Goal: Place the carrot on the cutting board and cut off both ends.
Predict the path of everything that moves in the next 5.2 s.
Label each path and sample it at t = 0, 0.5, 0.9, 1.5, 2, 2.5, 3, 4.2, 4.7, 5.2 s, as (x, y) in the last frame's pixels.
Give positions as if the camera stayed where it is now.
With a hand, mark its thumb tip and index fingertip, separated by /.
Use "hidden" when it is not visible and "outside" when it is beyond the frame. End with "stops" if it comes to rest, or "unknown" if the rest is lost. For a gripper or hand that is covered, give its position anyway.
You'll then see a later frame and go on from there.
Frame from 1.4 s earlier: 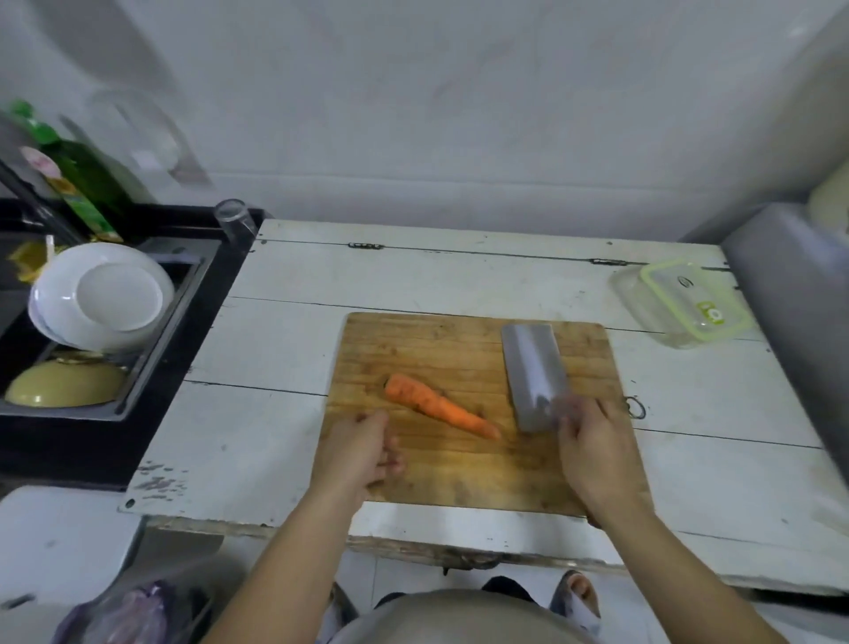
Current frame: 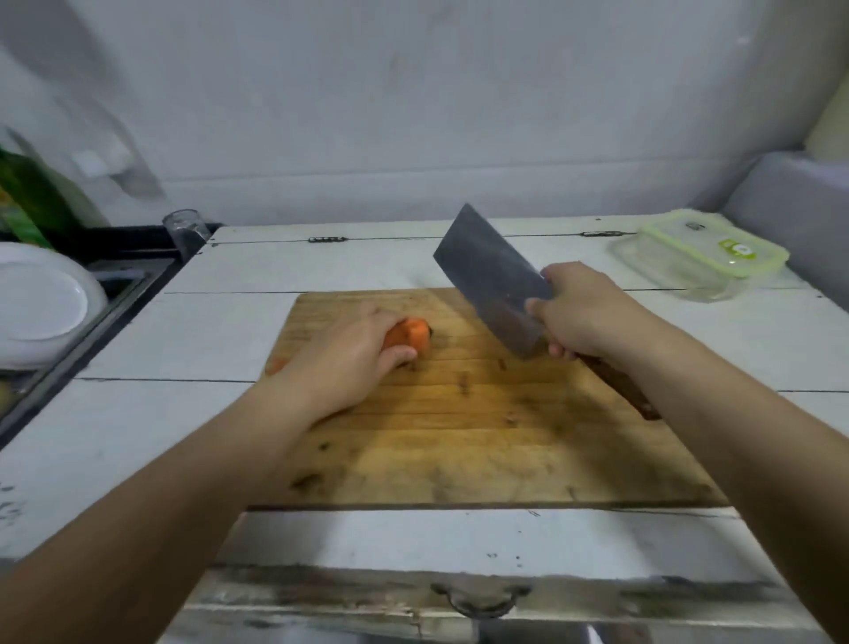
cleaver with wooden handle: (511, 299) (525, 292) (530, 306) (536, 274) (526, 276) (555, 284) (548, 313) (509, 324) (474, 358) (552, 278)
carrot (thick main body): (391, 339) (424, 369) (434, 372) (420, 369) (460, 349) (465, 352) (479, 364) hidden hidden (471, 353)
left hand: (419, 347)/(414, 321) (451, 384)/(453, 340) (446, 392)/(458, 350) (414, 382)/(420, 350) (427, 375)/(465, 349) (447, 367)/(466, 339) (445, 338)/(460, 338) unknown
right hand: (532, 299)/(533, 308) (578, 307)/(587, 324) (574, 307)/(578, 325) (586, 274)/(601, 294) (583, 283)/(591, 295) (611, 274)/(646, 295) (605, 299)/(619, 312) (558, 307)/(586, 305) (508, 340)/(521, 336) (598, 284)/(631, 304)

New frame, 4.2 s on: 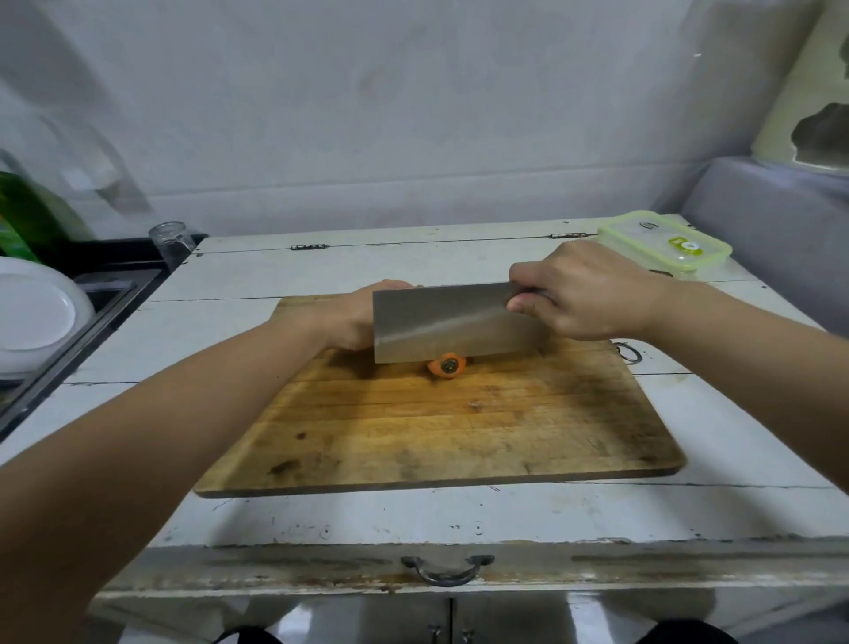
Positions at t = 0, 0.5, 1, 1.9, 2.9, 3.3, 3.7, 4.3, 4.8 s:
cleaver with wooden handle: (478, 320) (445, 353) (518, 277) (468, 370) (468, 341) (441, 336) (535, 307) (611, 320) (607, 322)
carrot (thick main body): hidden hidden (432, 344) (309, 405) (383, 377) (374, 376) (379, 370) (309, 368) (309, 368)
round carrot stem end: hidden (462, 397) (462, 397) (462, 397) (462, 397) (462, 397) (462, 397) (462, 397) (519, 349)
tiny carrot tip: hidden hidden hidden hidden hidden hidden (464, 356) (488, 347) hidden
right hand: (511, 299)/(535, 296) (470, 332)/(482, 328) (551, 278)/(579, 295) (486, 353)/(506, 378) (487, 320)/(492, 345) (479, 357)/(480, 367) (561, 301)/(572, 314) (634, 324)/(628, 337) (628, 322)/(624, 337)

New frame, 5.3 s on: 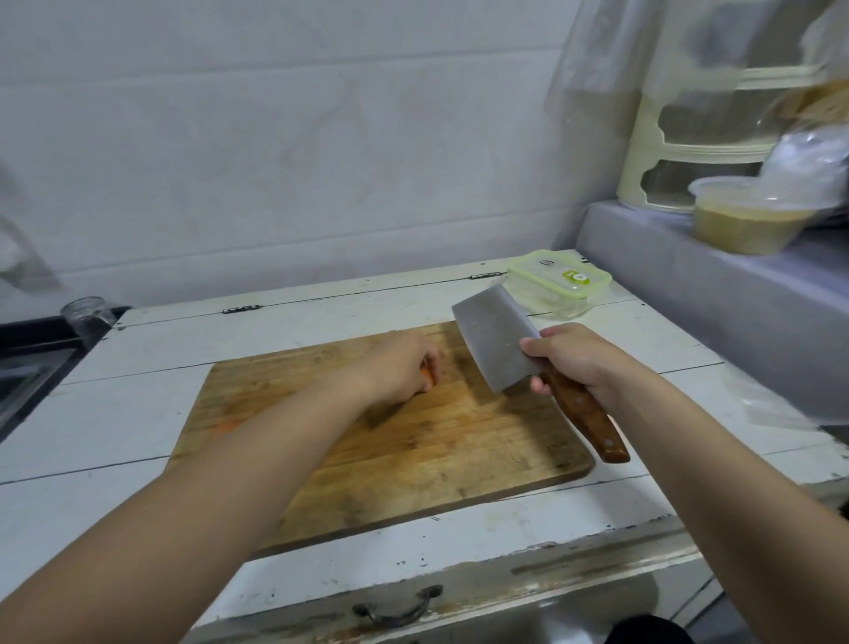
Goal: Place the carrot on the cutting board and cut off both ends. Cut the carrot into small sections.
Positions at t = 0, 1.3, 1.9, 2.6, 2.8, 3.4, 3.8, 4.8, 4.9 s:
cleaver with wooden handle: (505, 345) (429, 352) (443, 332) (379, 370) (394, 378) (492, 324) (488, 335) (425, 388) (419, 386)
carrot (thick main body): (228, 428) (273, 434) (349, 417) (330, 411) (312, 416) (254, 415) stops
narrow carrot section: hidden hidden hidden hidden hidden (386, 349) (388, 440) (394, 427) (391, 427)
left hand: (427, 384)/(437, 379) (286, 439)/(286, 419) (347, 428)/(340, 391) (353, 414)/(342, 391) (330, 418)/(321, 391) (376, 357)/(379, 346) (416, 404)/(399, 393) (384, 405)/(385, 420) (385, 406)/(384, 419)
right hand: (522, 344)/(519, 356) (448, 346)/(441, 356) (473, 326)/(471, 337) (423, 394)/(422, 397) (421, 393)/(423, 393) (511, 326)/(507, 333) (505, 331)/(503, 339) (447, 377)/(445, 390) (443, 380)/(445, 395)

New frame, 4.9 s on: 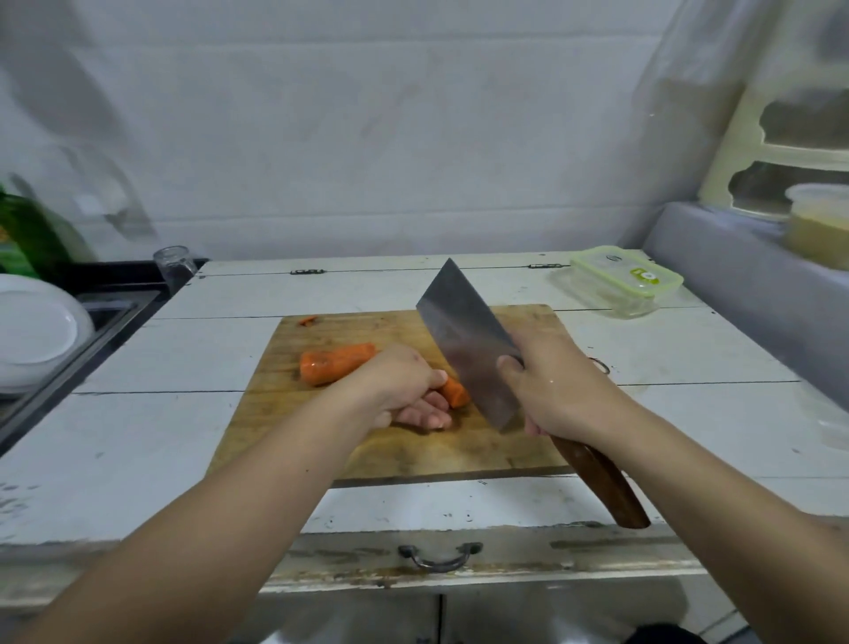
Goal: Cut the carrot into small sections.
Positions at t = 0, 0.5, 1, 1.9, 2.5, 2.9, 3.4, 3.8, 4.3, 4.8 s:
cleaver with wooden handle: (482, 356) (469, 359) (448, 351) (428, 344) (529, 328) (540, 333) (574, 333) (568, 338) (533, 348) (520, 336)
narrow carrot section: (451, 390) (435, 388) (418, 384) (407, 380) (430, 393) (454, 371) stops
split carrot stick: hidden hidden hidden hidden (457, 378) (469, 382) (486, 374) (533, 377) (519, 379) (499, 375)
left hand: (443, 373)/(439, 385) (438, 382)/(445, 395) (434, 383)/(444, 392) (437, 385)/(447, 393) (418, 366)/(417, 369) (452, 385)/(466, 381) (481, 359)/(462, 363) (510, 365)/(523, 395) (515, 409)/(521, 385) (496, 409)/(502, 374)
right hand: (507, 353)/(506, 368) (490, 353)/(499, 368) (481, 364)/(472, 364) (452, 372)/(454, 371) (545, 331)/(553, 345) (553, 340)/(556, 350) (585, 335)/(586, 344) (591, 336)/(583, 339) (551, 341)/(540, 343) (546, 326)/(552, 336)

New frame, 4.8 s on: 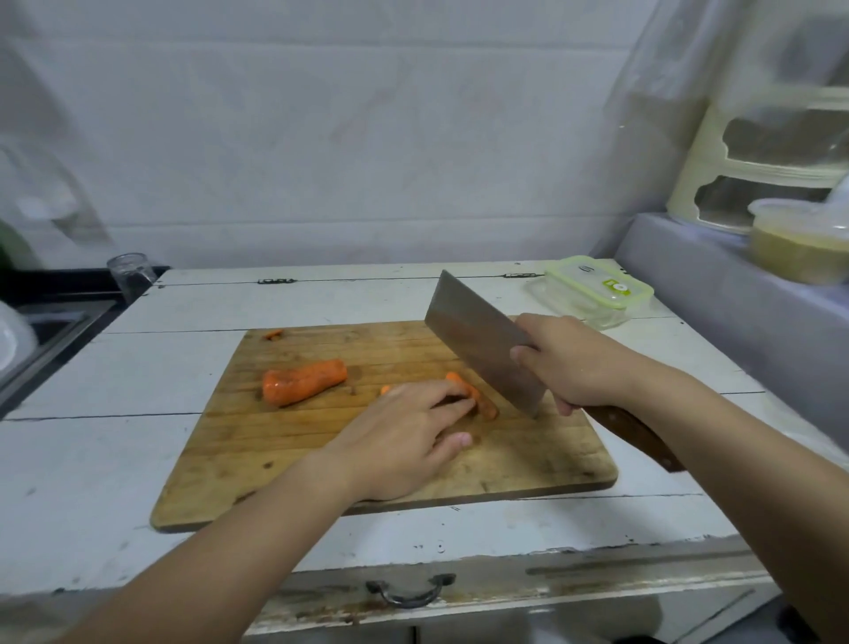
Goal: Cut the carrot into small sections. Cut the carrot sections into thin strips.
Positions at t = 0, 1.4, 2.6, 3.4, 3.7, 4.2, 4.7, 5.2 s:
cleaver with wooden handle: (494, 353) (542, 347) (497, 347) (500, 364) (511, 360) (501, 370) (487, 367) (480, 361)
split carrot stick: (472, 394) (481, 377) (481, 402) (467, 382) (474, 390) stops
left hand: (469, 430)/(476, 392) (473, 374)/(481, 371) (492, 424)/(482, 375) (489, 404)/(484, 397) (483, 415)/(485, 388) (483, 416)/(488, 389) (464, 409)/(481, 387) (458, 413)/(477, 387)
right hand: (519, 343)/(526, 353) (565, 340)/(567, 348) (522, 343)/(541, 350) (522, 353)/(530, 363) (535, 349)/(537, 358) (523, 362)/(529, 379) (519, 381)/(517, 379) (504, 366)/(506, 364)

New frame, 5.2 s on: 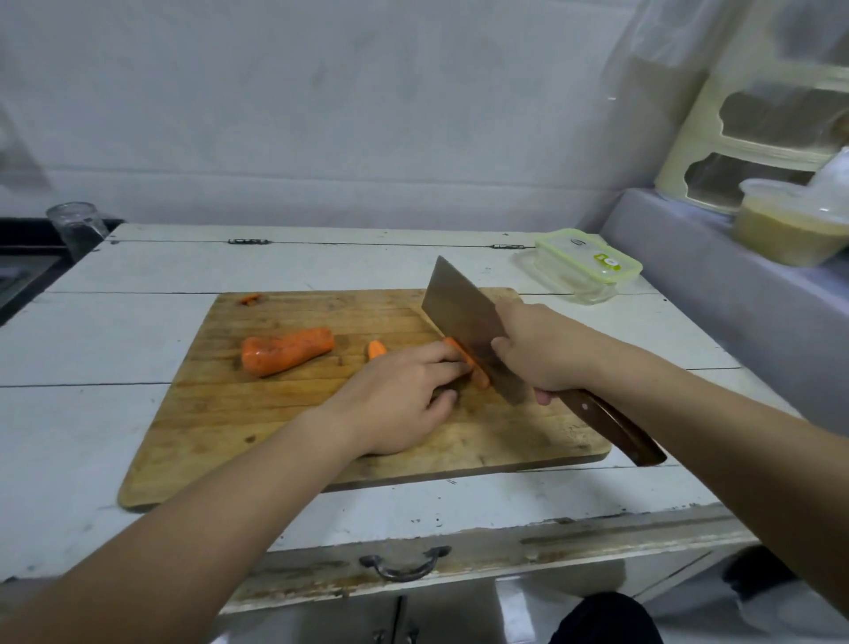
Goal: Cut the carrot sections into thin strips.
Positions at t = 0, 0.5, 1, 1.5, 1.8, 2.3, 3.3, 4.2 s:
cleaver with wooden handle: (478, 332) (500, 326) (485, 336) (491, 342) (488, 342) (470, 335) (470, 334) (451, 329)
right hand: (503, 339)/(505, 336) (520, 320)/(523, 327) (514, 338)/(510, 336) (514, 343)/(519, 351) (513, 342)/(514, 347) (493, 343)/(491, 339) (500, 339)/(494, 337) (477, 338)/(479, 333)

